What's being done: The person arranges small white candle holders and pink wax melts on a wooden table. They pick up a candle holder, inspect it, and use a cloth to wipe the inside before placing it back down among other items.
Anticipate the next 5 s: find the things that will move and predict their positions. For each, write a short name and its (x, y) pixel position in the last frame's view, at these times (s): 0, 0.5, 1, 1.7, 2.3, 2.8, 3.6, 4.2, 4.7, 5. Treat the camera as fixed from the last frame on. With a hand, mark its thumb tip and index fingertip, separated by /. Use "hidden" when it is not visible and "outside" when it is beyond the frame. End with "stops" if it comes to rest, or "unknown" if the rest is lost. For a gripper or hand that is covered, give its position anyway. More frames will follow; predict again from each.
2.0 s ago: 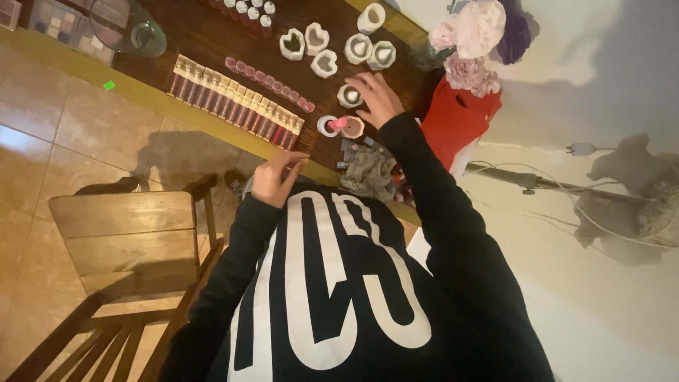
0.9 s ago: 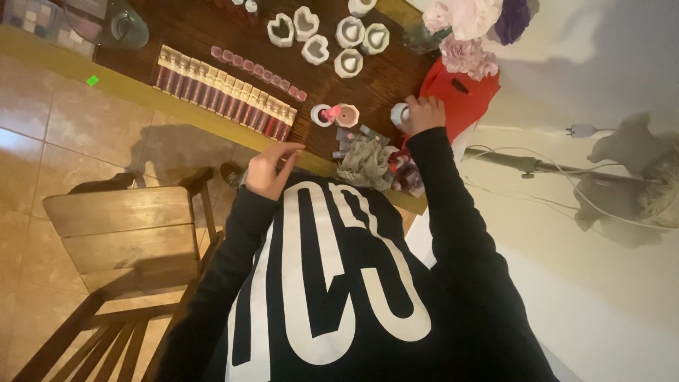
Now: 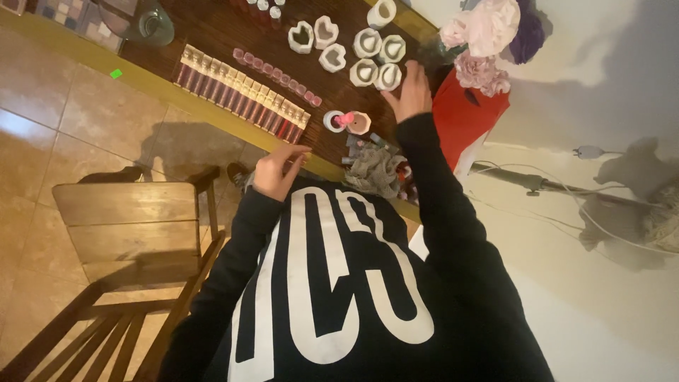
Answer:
grey-beige mesh cloth: (375, 171) (368, 169) (399, 121) (344, 90) (399, 105) (402, 97) (379, 153) (372, 158) stops
left hand: (300, 158)/(306, 146) (331, 152)/(345, 132) (340, 142)/(343, 131) (337, 147)/(341, 137) (338, 146)/(343, 133) (338, 145)/(342, 132) (336, 144)/(338, 137) (339, 150)/(342, 143) (313, 149)/(319, 140) (312, 148)/(319, 140)
right hand: (385, 93)/(406, 67) (375, 172)/(372, 161) (413, 125)/(419, 118) (348, 124)/(340, 92) (399, 119)/(401, 102) (403, 106)/(403, 81) (391, 170)/(378, 161) (399, 114)/(398, 112) (392, 74)/(402, 59) (397, 79)/(404, 74)

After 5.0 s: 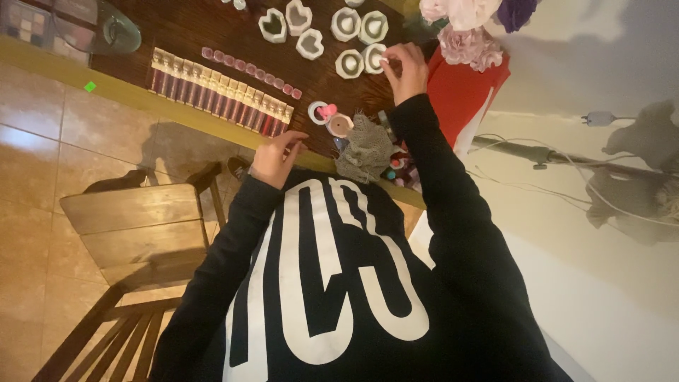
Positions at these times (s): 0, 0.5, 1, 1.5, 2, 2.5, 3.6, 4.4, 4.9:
white faceted candle holder: (375, 58) (375, 58) (375, 58) (376, 61) (402, 67) (379, 64) (372, 66) stops
small white cone: (350, 64) (350, 64) (350, 64) (350, 64) (350, 64) (350, 64) (350, 64) (349, 62) (405, 94)
small white cone: (379, 59) (394, 50) (386, 82) (384, 81) (381, 80) (381, 80) (383, 62) (375, 64) (370, 65)
right hand: (382, 61)/(389, 55) (412, 50)/(415, 47) (392, 76)/(398, 75) (371, 72)/(387, 46) (424, 63)/(405, 53) (371, 73)/(390, 53) (396, 62)/(401, 63) (359, 55)/(358, 54) (413, 68)/(406, 74)

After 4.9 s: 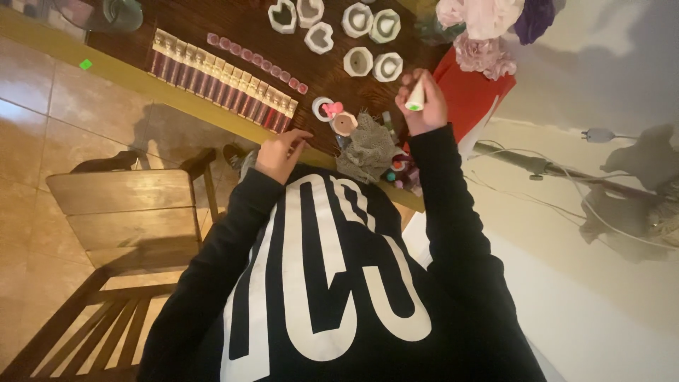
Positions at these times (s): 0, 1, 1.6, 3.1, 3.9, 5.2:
white faceted candle holder: (358, 62) (367, 251) (358, 68) (351, 62) (353, 65) (370, 80)
small white cone: (416, 97) hidden hidden (355, 61) (353, 65) (374, 80)
right hand: (426, 71)/(418, 77) (373, 225)/(389, 187) (348, 78)/(369, 52) (364, 51)/(363, 46) (368, 66)/(371, 54) (382, 39)/(399, 6)

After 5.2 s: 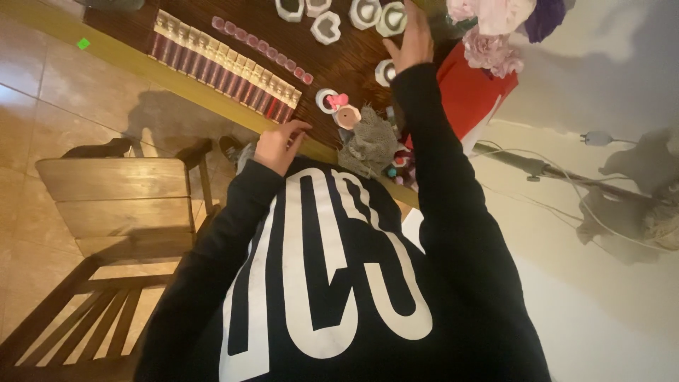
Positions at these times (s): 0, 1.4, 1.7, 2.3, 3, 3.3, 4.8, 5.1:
pale greenish faceted candle holder: (392, 19) (316, 216) (332, 175) (320, 161) (337, 149) (340, 141) (403, 19) (403, 19)
small white cone: (366, 12) (366, 12) (366, 12) (366, 12) (366, 12) (366, 12) (372, 9) (391, 13)
small white cone: (395, 18) (497, 174) (418, 194) (380, 124) (330, 154) (335, 147) hidden hidden
left hand: (303, 134)/(307, 126) (274, 210)/(357, 150) (344, 232)/(340, 148) (343, 188)/(289, 120) (306, 127)/(360, 120) (304, 126)/(349, 123) (295, 125)/(328, 115) (290, 124)/(322, 111)
right hand: (388, 34)/(408, 1) (537, 145)/(502, 159) (464, 186)/(453, 165) (402, 114)/(391, 115) (322, 175)/(346, 123) (316, 165)/(327, 109) (365, 22)/outside (374, 30)/outside

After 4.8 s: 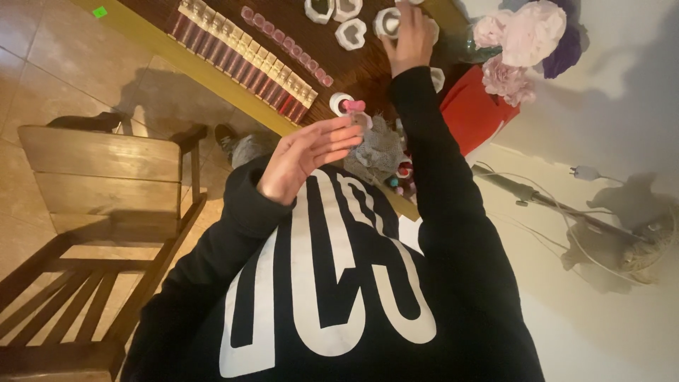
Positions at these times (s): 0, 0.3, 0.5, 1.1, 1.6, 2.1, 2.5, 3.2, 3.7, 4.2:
white faceted candle holder: (388, 23) (394, 30) (396, 70) (357, 118) (357, 293) (325, 155) (120, 142) (147, 263) (248, 267) (299, 196)
small white cone: (392, 23) (411, 30) (422, 60) (394, 120) (497, 212) (383, 173) (353, 161) (354, 164) (354, 165) (397, 210)
left hand: (317, 126)/(349, 120) (311, 123)/(343, 115) (333, 125)/(339, 85) (356, 145)/(354, 82) (314, 292)/(403, 227) (326, 180)/(324, 118) (155, 156)/(95, 124) (268, 278)/(235, 250) (236, 266)/(298, 185) (296, 213)/(315, 144)
right hand: (384, 34)/outside (394, 44)/(413, 18) (414, 75)/(410, 42) (406, 118)/(395, 107) (530, 183)/(512, 180) (402, 176)/(411, 171) (384, 151)/(387, 144) (356, 156)/(351, 150) (383, 156)/(383, 149) (437, 209)/(444, 189)

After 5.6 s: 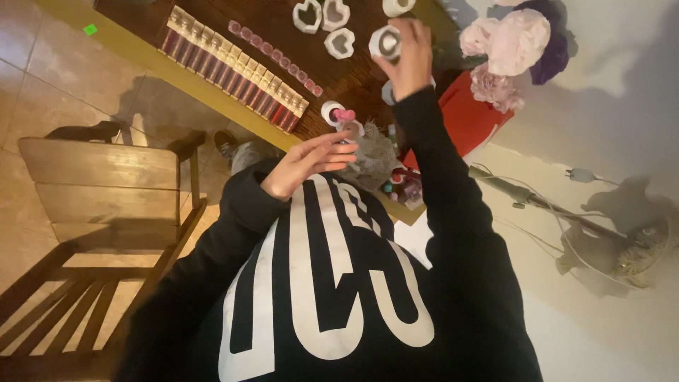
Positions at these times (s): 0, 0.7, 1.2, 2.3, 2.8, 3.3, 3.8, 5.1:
white faceted candle holder: (388, 93) (388, 93) (388, 93) (398, 90) (370, 81) (353, 73) stops
white faceted candle holder: (426, 91) (426, 91) (426, 91) (423, 83) (395, 65) (378, 62) stops
pale greenish faceted candle holder: (417, 47) (417, 47) (417, 47) (417, 47) (417, 47) (417, 47) (406, 44) (407, 36)
small white cone: (406, 96) (406, 96) (406, 96) (401, 90) (371, 81) (354, 73) stops
small white cone: (429, 91) (429, 91) (429, 91) (426, 84) (397, 65) (380, 62) stops
grey-beige mesh cloth: (372, 156) (372, 156) (372, 158) (309, 151) (311, 150) (309, 151) (309, 152) (378, 101)
left hand: (327, 144)/(347, 133) (312, 131)/(332, 122) (328, 140)/(345, 133) (308, 152)/(317, 167) (308, 150)/(319, 163) (305, 150)/(317, 162) (309, 154)/(319, 162) (287, 336)/(286, 355)
right hand: (375, 56)/(392, 22) (392, 112)/(396, 105) (384, 158)/(392, 145) (411, 92)/(424, 92) (382, 78)/(390, 81) (383, 61)/(379, 70) (418, 47)/(422, 42) (382, 125)/(376, 105)

